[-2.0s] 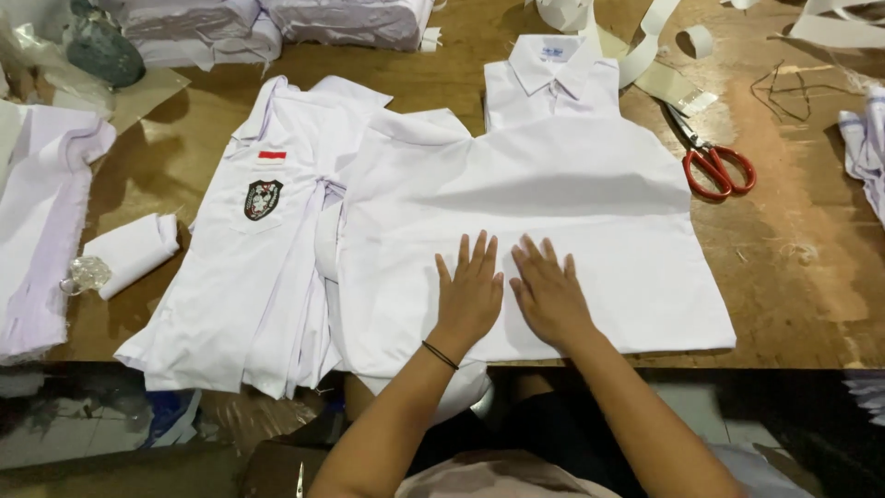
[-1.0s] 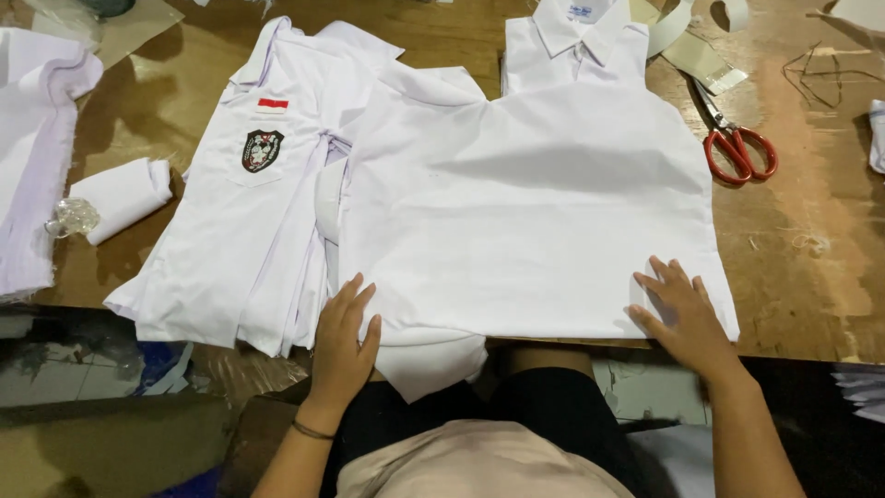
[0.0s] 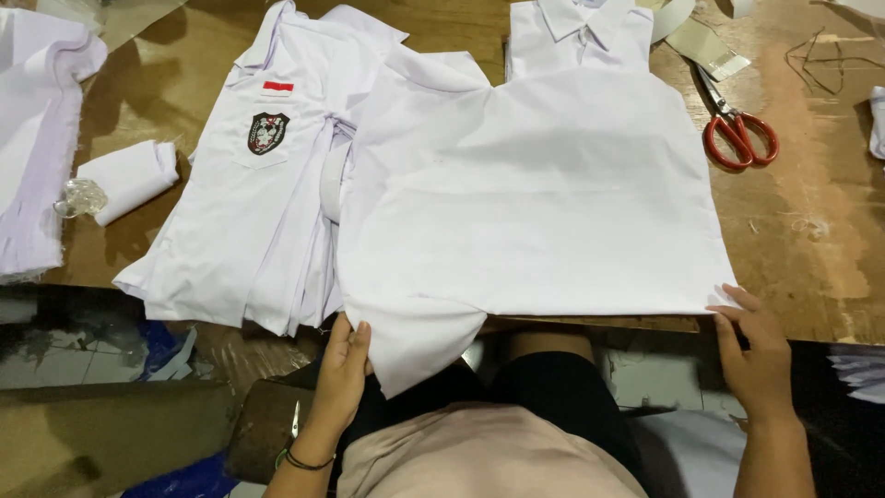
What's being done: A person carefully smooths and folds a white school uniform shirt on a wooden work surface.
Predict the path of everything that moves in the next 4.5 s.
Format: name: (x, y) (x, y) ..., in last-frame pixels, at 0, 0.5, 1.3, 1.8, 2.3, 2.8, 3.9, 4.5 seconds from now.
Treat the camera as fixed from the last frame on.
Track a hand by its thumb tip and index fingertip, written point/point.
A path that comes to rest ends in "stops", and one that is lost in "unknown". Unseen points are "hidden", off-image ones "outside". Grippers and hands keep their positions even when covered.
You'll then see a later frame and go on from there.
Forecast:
white school uniform shirt: (526, 203) (527, 205) (530, 177) stops
left hand: (364, 325)/(376, 311) (398, 354)/(417, 352) (388, 177)/(404, 171) (398, 159)/(418, 160) (405, 163)/(394, 154) (446, 197)/(449, 172) (520, 233)/(517, 202) (519, 232)/(517, 202)
right hand: (721, 317)/(712, 309) (725, 326)/(735, 291) (709, 222)/(708, 227) (702, 220)/(714, 223) (690, 221)/(706, 228) (695, 218)/(714, 222) (522, 245)/(526, 215) (658, 235)/(672, 210)

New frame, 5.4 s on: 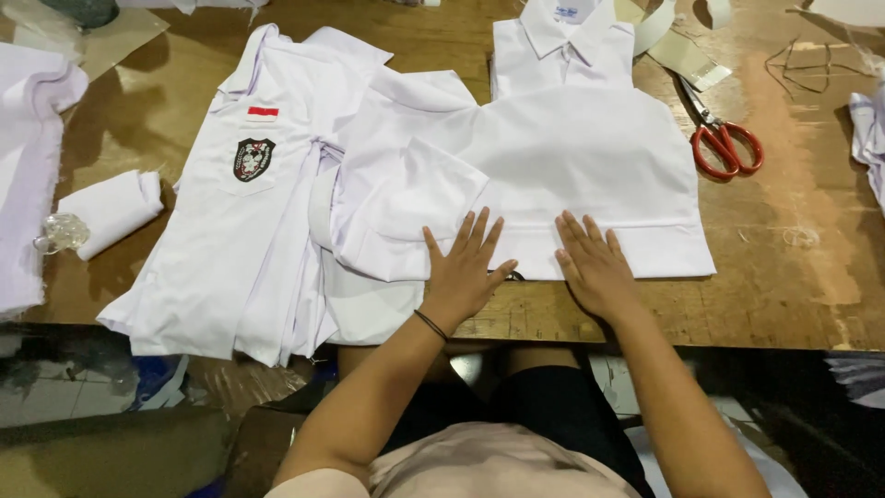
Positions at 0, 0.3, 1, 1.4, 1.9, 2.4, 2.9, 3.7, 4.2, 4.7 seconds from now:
left hand: (517, 261)/(500, 221) (442, 249)/(426, 209) (471, 228)/(467, 195) (459, 221)/(464, 189) (431, 254)/(390, 211) (428, 247)/(391, 211) (428, 249)/(391, 211) (428, 246)/(389, 211) (430, 250)/(393, 212) (432, 252)/(390, 211)
right hand: (556, 252)/(555, 222) (614, 245)/(619, 215) (535, 253)/(546, 216) (497, 270)/(494, 236) (390, 229)/(372, 203) (405, 196)/(396, 174) (410, 161)/(411, 135) (391, 191)/(380, 167) (398, 152)/(403, 132) (386, 231)/(368, 205)

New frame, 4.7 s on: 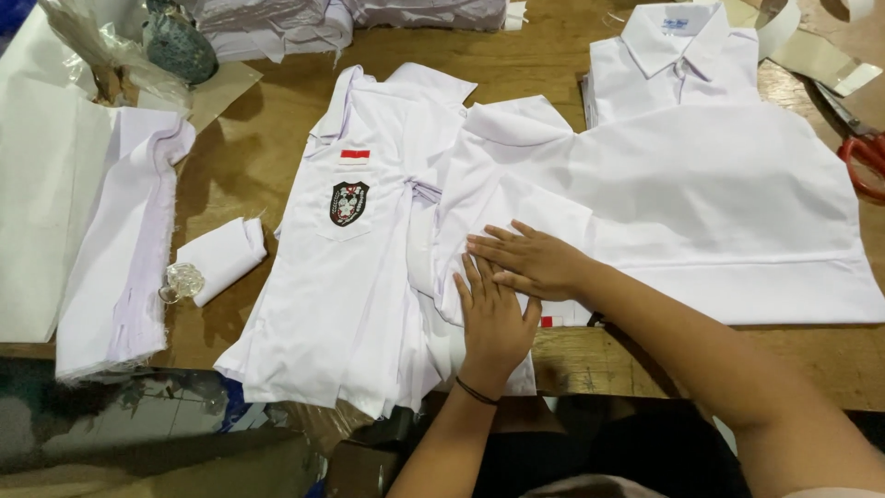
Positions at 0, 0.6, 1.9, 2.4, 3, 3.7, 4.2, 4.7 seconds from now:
left hand: (539, 297)/(493, 255) (538, 293)/(494, 256) (536, 300)/(493, 257) (640, 332)/(644, 289) (583, 320)/(550, 270) (497, 324)/(488, 290) (445, 326)/(439, 302) (457, 325)/(432, 335)
right hand: (492, 277)/(469, 248) (509, 217)/(494, 197) (531, 197)/(518, 170) (637, 308)/(641, 272) (720, 311)/(721, 275) (816, 312)/(820, 273) stops

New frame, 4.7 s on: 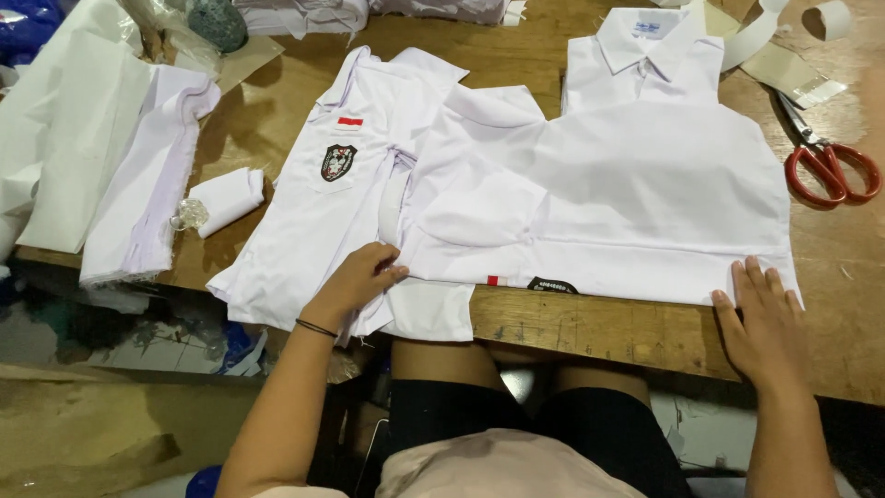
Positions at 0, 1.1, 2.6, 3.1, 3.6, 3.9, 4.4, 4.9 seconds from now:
left hand: (408, 269)/(385, 275) (411, 266)/(400, 262) (471, 250)/(467, 232) (546, 260)/(535, 225) (497, 254)/(485, 221) (469, 255)/(462, 223) (569, 252)/(560, 205) (487, 247)/(478, 208)
right hand: (721, 294)/(738, 263) (719, 295)/(737, 264) (628, 280)/(637, 246) (605, 275)/(607, 244) (713, 275)/(723, 243) stops

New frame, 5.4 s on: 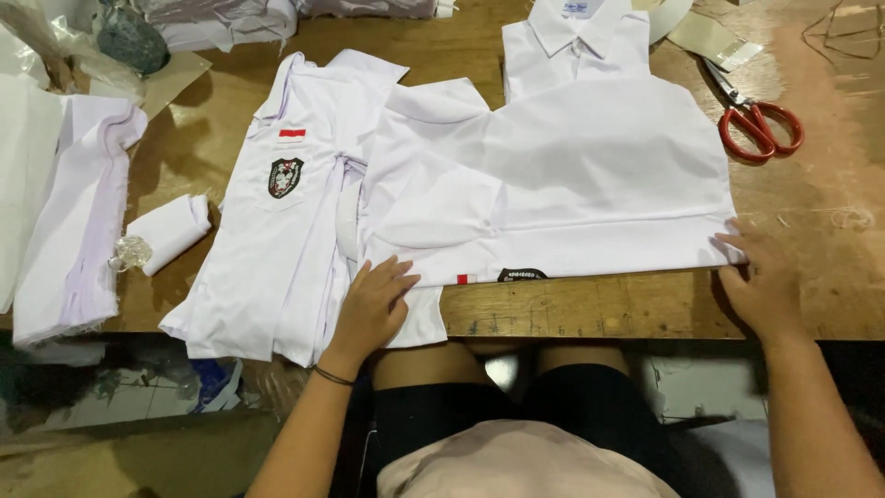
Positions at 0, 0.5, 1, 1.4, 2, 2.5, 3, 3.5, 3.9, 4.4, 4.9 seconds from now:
white school uniform shirt: (543, 184) (542, 183) (539, 217) (541, 217) (543, 221) (528, 223) (526, 224) (537, 220) stops
left hand: (397, 299)/(416, 279) (391, 277)/(393, 277) (381, 310)/(383, 311) (411, 272)/(416, 268) (448, 283)/(451, 258) (440, 278)/(444, 260) (404, 223)/(397, 168) (411, 217)/(413, 201) (390, 227)/(407, 226) (401, 215)/(392, 207) (398, 233)/(406, 230)
right hand: (730, 265)/(718, 238) (735, 266)/(730, 255) (750, 312)/(738, 304) (637, 280)/(636, 269) (456, 203)/(466, 187) (446, 225)/(443, 210) (458, 241)/(449, 212) (466, 267)/(477, 219) (489, 259)/(473, 250) (490, 259)/(480, 259) (489, 261)/(484, 265)

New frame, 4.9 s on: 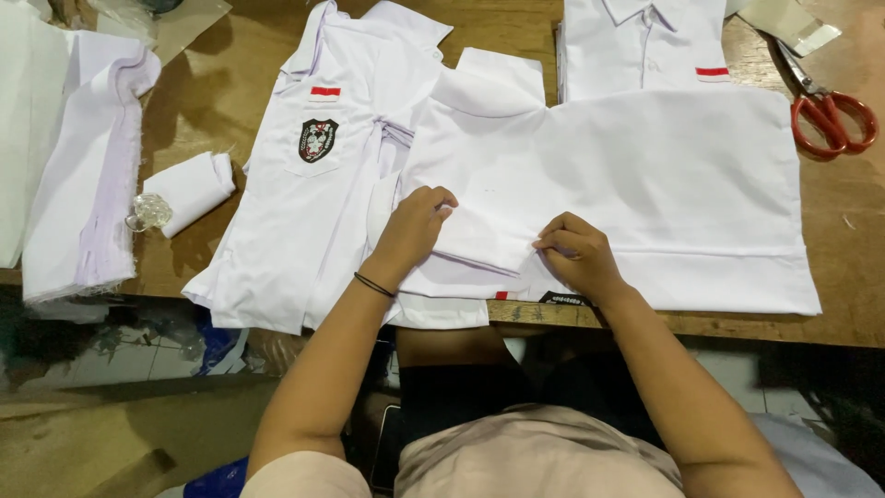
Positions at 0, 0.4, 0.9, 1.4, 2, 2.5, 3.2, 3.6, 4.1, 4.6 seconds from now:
white school uniform shirt: (595, 202) (597, 200) (598, 202) (598, 202) (598, 202) (598, 202) (598, 205) (599, 208) (598, 228) (603, 228)
left hand: (447, 209)/(454, 206) (460, 206)/(468, 188) (476, 224)/(473, 192) (467, 218)/(458, 188) (497, 236)/(488, 203) (490, 209)/(481, 180) (435, 118)/(422, 100) (432, 134)/(436, 131) (415, 191)/(430, 181) (406, 184)/(433, 177)
right hand: (542, 244)/(537, 248) (530, 241)/(514, 227) (489, 306)/(485, 247) (539, 300)/(533, 274) (507, 300)/(497, 262) (644, 258)/(631, 239) (769, 123)/(799, 97) (793, 123)/(810, 130) (806, 193)/(790, 182) (826, 203)/(801, 184)

